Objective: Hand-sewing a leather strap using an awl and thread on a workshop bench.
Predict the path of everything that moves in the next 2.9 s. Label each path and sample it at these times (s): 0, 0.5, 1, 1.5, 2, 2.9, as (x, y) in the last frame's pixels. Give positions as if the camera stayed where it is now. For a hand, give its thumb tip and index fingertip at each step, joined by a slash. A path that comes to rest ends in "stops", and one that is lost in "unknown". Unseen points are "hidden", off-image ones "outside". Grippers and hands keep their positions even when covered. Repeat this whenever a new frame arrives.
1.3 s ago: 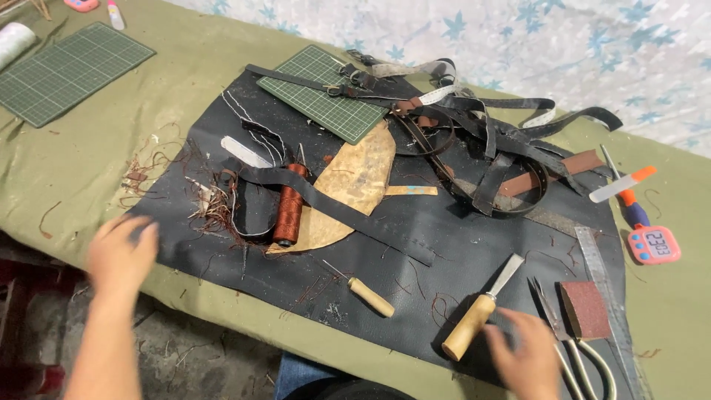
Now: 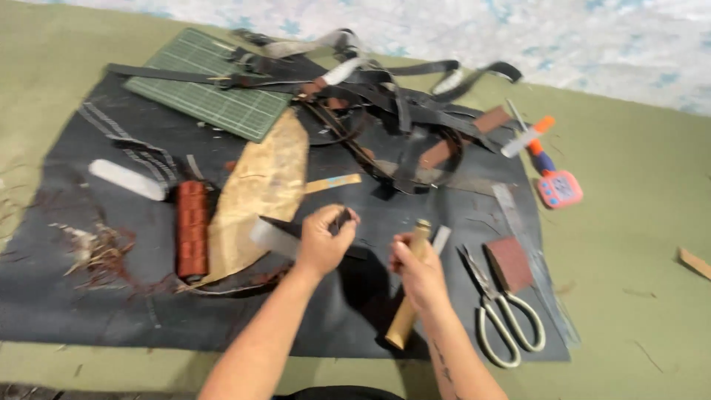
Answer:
black leather strap with grey underside: (283, 236) (286, 251) stops
small wooden-handled awl: (419, 239) (413, 249) (406, 249) (405, 252) (412, 241) (695, 302)
strand of brown sewing thread: hidden (379, 241) (380, 241) (378, 241) (385, 246) (558, 278)
left hand: (350, 224)/(353, 225) (359, 234)/(363, 245) (377, 246)/(378, 234) (376, 246)/(377, 242) (367, 238)/(366, 238) (357, 238)/(354, 235)
right hand: (398, 244)/(398, 240) (389, 239)/(385, 235) (384, 245)/(383, 235) (377, 246)/(380, 238) (398, 246)/(401, 248) (665, 288)/(670, 293)

